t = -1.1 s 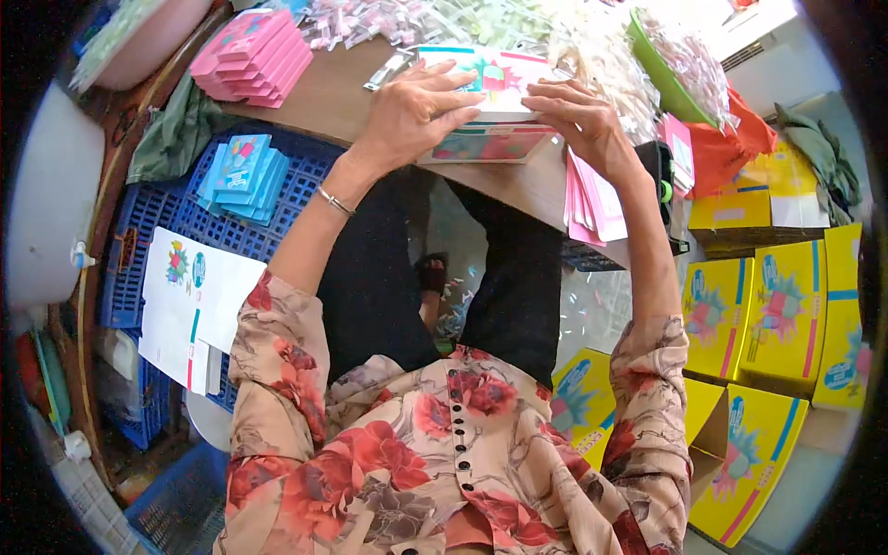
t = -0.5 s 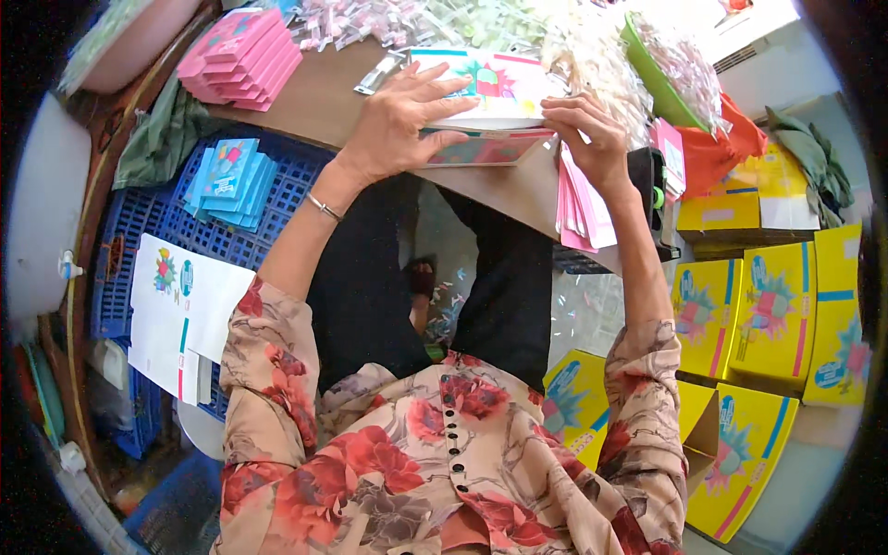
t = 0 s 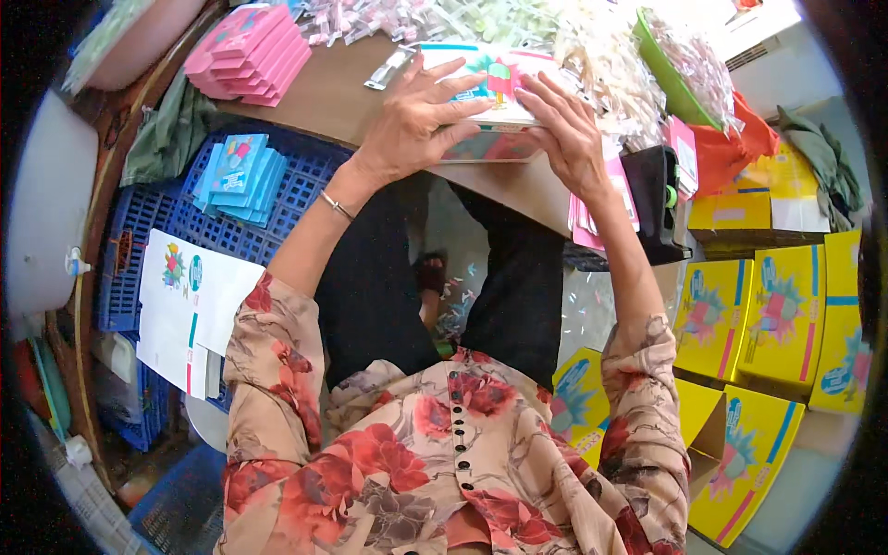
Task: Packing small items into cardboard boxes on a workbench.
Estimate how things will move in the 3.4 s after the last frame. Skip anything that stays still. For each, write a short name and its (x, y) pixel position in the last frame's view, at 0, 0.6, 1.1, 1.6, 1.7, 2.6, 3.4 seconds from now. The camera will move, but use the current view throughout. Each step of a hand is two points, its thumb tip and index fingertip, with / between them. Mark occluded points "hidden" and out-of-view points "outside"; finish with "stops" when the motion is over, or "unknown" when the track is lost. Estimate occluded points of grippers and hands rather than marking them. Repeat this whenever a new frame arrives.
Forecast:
strip of clear tape: hidden hidden hidden (672, 219) (684, 220) (560, 136) (530, 122)
left hand: (474, 127)/(493, 102) (496, 123)/(504, 109) (488, 105)/(495, 93) (476, 108)/(486, 95) (476, 108)/(486, 95) (488, 120)/(498, 106) (486, 117)/(522, 102)
right hand: (530, 126)/(520, 90) (547, 126)/(540, 105) (710, 217)/(698, 217) (677, 235)/(670, 238) (693, 235)/(685, 243) (559, 145)/(581, 108) (517, 120)/(546, 104)

